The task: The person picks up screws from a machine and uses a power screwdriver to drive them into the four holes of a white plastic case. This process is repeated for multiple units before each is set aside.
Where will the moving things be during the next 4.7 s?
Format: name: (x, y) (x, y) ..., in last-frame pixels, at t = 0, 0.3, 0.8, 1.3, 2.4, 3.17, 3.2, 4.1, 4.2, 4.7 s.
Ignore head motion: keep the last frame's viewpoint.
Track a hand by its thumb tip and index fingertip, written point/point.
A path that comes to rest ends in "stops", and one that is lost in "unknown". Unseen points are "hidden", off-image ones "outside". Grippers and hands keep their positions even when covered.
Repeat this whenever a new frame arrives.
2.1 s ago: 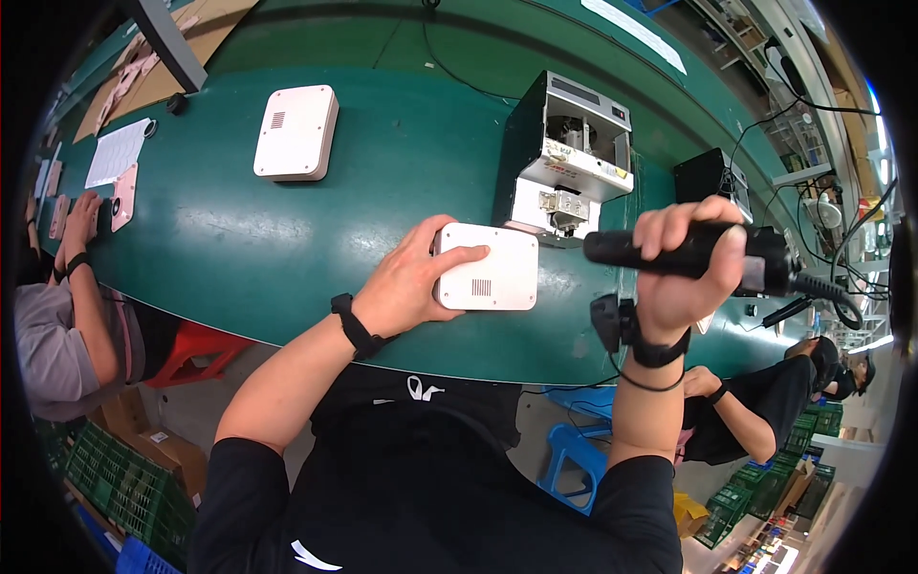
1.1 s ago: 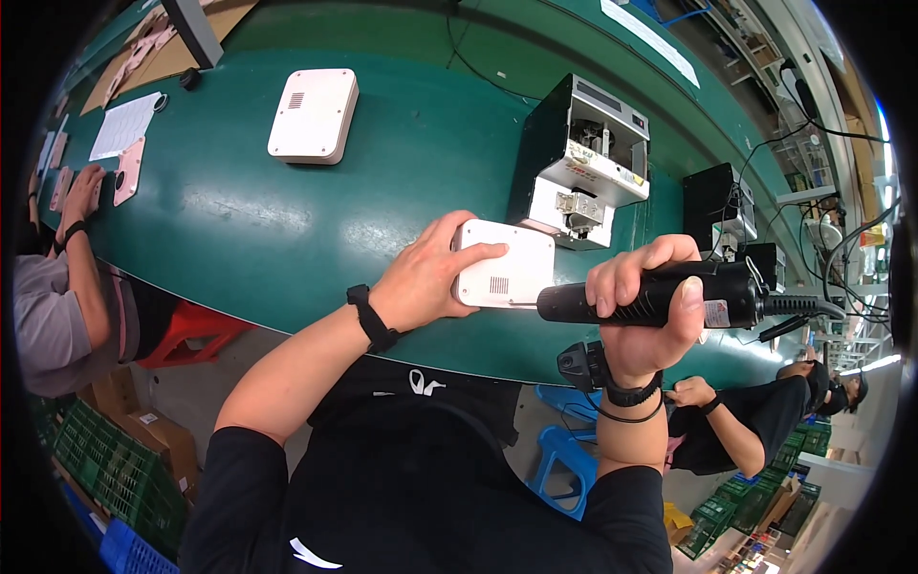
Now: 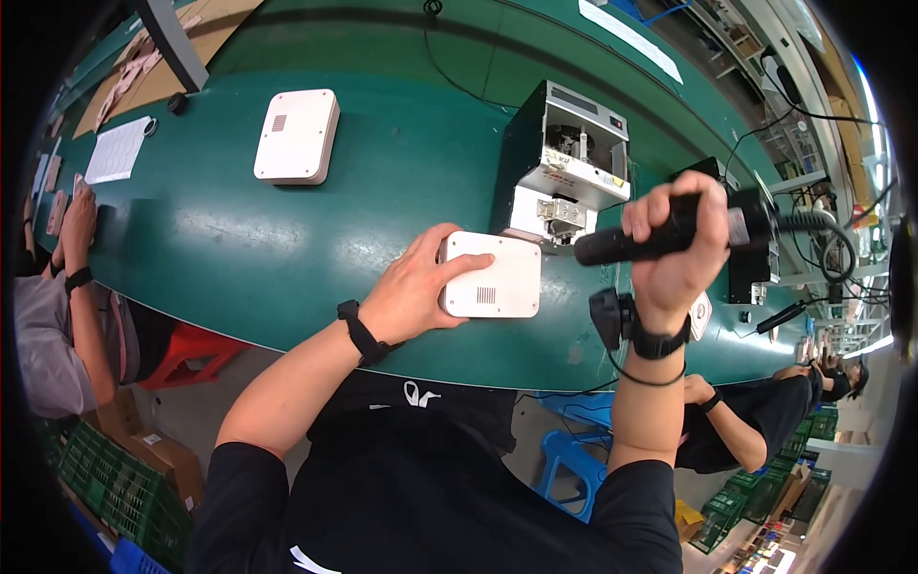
black power screwdriver: (677, 230) (651, 314) (622, 323) (695, 254) (608, 333) (713, 450) (711, 447) (685, 211) (682, 210) (661, 237)
white plastic case: (491, 276) (495, 273) (494, 275) (517, 284) (524, 275) (658, 289) stops
white plastic case: (297, 136) (297, 136) (297, 136) (297, 136) (297, 136) (297, 136) (297, 136) (498, 293) (504, 291) (506, 291)
left hand: (462, 313)/(489, 259) (466, 310)/(493, 257) (463, 313)/(492, 261) (486, 319)/(516, 268) (492, 312)/(524, 264) (554, 267)/(546, 236) (524, 240)/(514, 206) (475, 337)/(509, 322) (485, 337)/(523, 322) (495, 336)/(531, 321)
right hand: (723, 195)/(681, 187) (721, 311)/(663, 272) (662, 328)/(623, 292) (746, 234)/(706, 208) (598, 349)/(584, 291) (748, 483)/(731, 429) (748, 475)/(730, 423) (720, 175)/(693, 169) (707, 166)/(679, 166) (674, 198)/(653, 199)

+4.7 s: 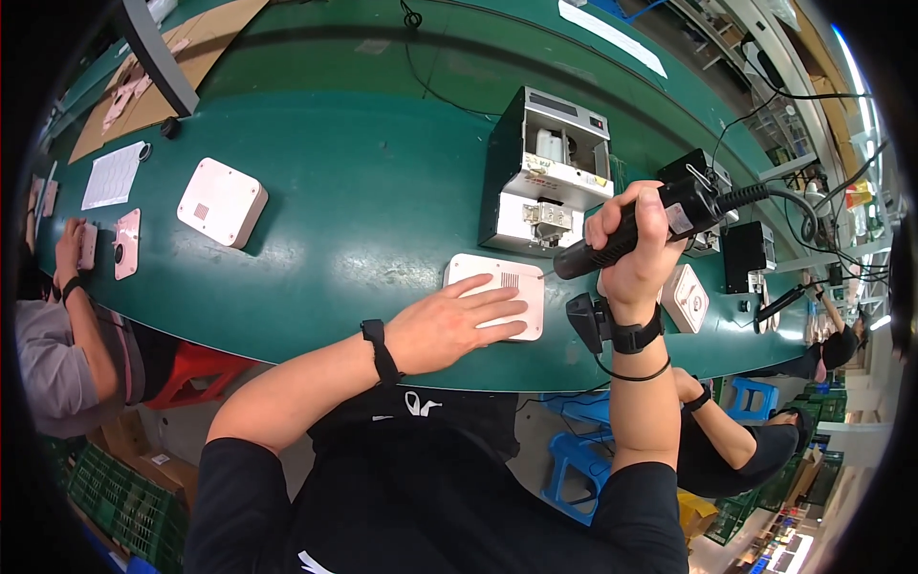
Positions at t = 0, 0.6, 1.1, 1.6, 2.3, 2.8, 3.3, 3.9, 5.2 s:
black power screwdriver: (638, 231) (666, 220) (634, 218) (609, 219) (619, 216) (572, 223) (657, 226) (657, 238) (637, 266)
white plastic case: (495, 297) (502, 298) (514, 298) (514, 299) (531, 296) (520, 290) (508, 301) (475, 279) (475, 283)
left hand: (487, 341)/(521, 324) (495, 343)/(528, 326) (512, 339)/(541, 324) (512, 339)/(542, 325) (528, 337)/(558, 329) (526, 338)/(557, 330) (498, 351)/(533, 328) (440, 322)/(470, 260) (440, 322)/(471, 263)
right hand: (648, 191)/(629, 194) (684, 177)/(656, 176) (646, 174)/(621, 177) (609, 180)/(593, 187) (630, 173)/(602, 176) (550, 196)/(547, 195) (662, 182)/(645, 182) (675, 190)/(645, 195) (644, 233)/(621, 229)

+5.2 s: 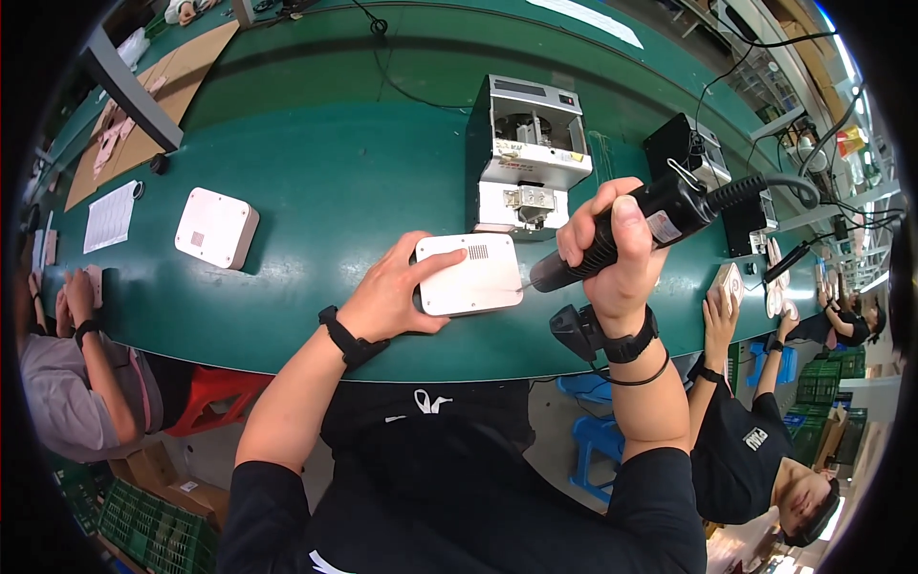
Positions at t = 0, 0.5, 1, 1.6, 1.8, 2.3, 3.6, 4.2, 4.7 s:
black power screwdriver: (621, 237) (637, 265) (625, 239) (629, 245) (628, 246) (615, 238) (585, 265) (567, 281) (630, 226)
white plastic case: (469, 274) (469, 273) (469, 272) (469, 275) (470, 274) (472, 272) (496, 274) (496, 274) (503, 272)
right hand: (623, 202)/(601, 201) (649, 236)/(620, 223) (635, 208)/(602, 207) (665, 213)/(622, 209) (661, 215)/(618, 213) (620, 212)/(591, 212) (584, 248)/(562, 235) (546, 295)/(542, 256) (640, 203)/(605, 193)

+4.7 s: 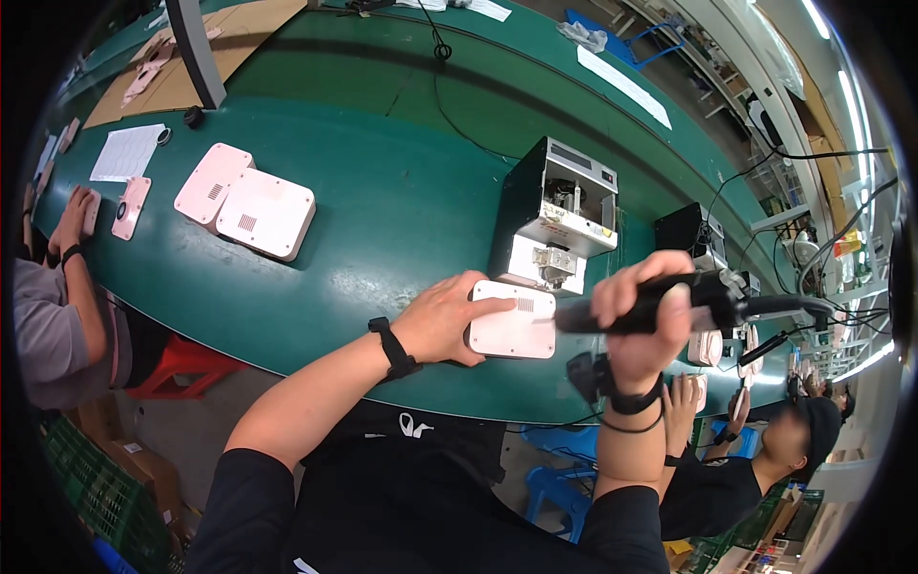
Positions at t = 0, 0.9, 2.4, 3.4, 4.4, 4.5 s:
black power screwdriver: (653, 307) (601, 304) (589, 298) (577, 312) hidden hidden
right hand: (668, 292)/(636, 275) (623, 279)/(591, 264) (607, 274)/(573, 261) (597, 293)/(563, 278) unknown

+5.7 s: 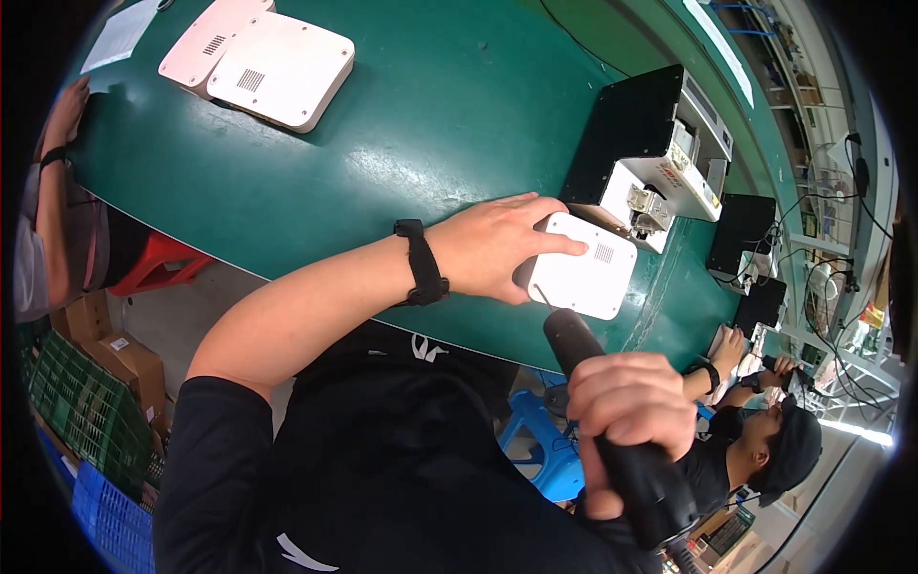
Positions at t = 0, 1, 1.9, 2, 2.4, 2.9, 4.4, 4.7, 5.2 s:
black power screwdriver: (620, 423) (624, 424) (642, 411) (643, 411) (642, 410) (653, 381) (648, 490) (625, 481) (611, 487)
white plastic case: (581, 265) (584, 270) (586, 270) (584, 270) (585, 271) (585, 272) (705, 325) stops
left hand: (528, 288)/(584, 247) (530, 285)/(581, 251) (524, 295)/(586, 256) (522, 294)/(583, 256) (528, 290)/(583, 254) (527, 298)/(588, 258) (541, 410)/(525, 407) (485, 361)/(484, 355) (484, 377)/(480, 370)
right hand: (588, 527)/(629, 425) (596, 535)/(637, 437) (631, 522)/(666, 418) (632, 523)/(667, 421) (624, 516)/(661, 420) (645, 491)/(663, 359) (683, 514)/(675, 480) (662, 504)/(651, 467) (635, 507)/(627, 473)

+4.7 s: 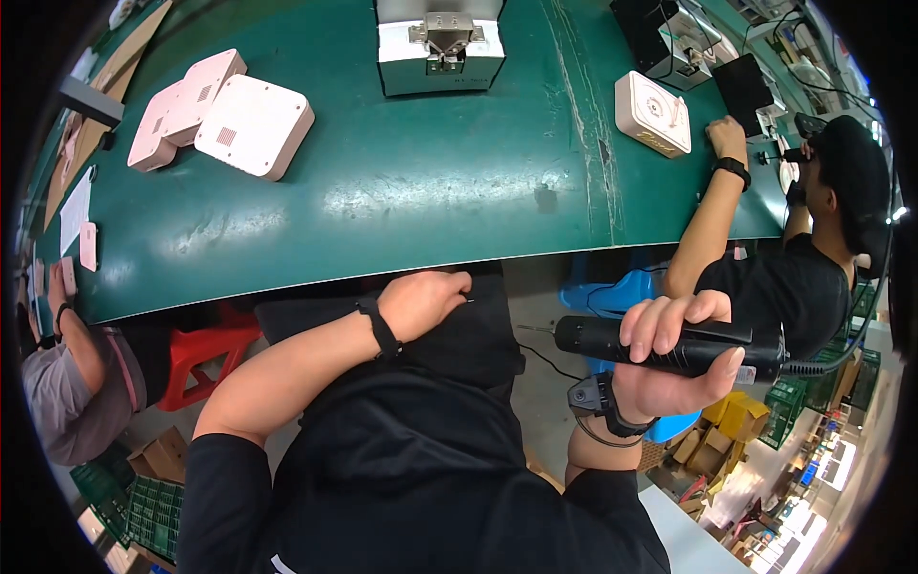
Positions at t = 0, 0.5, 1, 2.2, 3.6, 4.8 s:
black power screwdriver: (668, 346) (654, 367) (686, 229) outside outside outside
white plastic case: (254, 126) (254, 126) (254, 126) (417, 133) stops
left hand: (460, 295)/(460, 290) (476, 316)/(470, 310) outside (379, 204)/(401, 105) (377, 199)/(394, 104) (378, 192)/(395, 113)
right hand: (749, 356)/(699, 307) (707, 381)/(673, 335) (727, 225)/(713, 195) outside outside outside

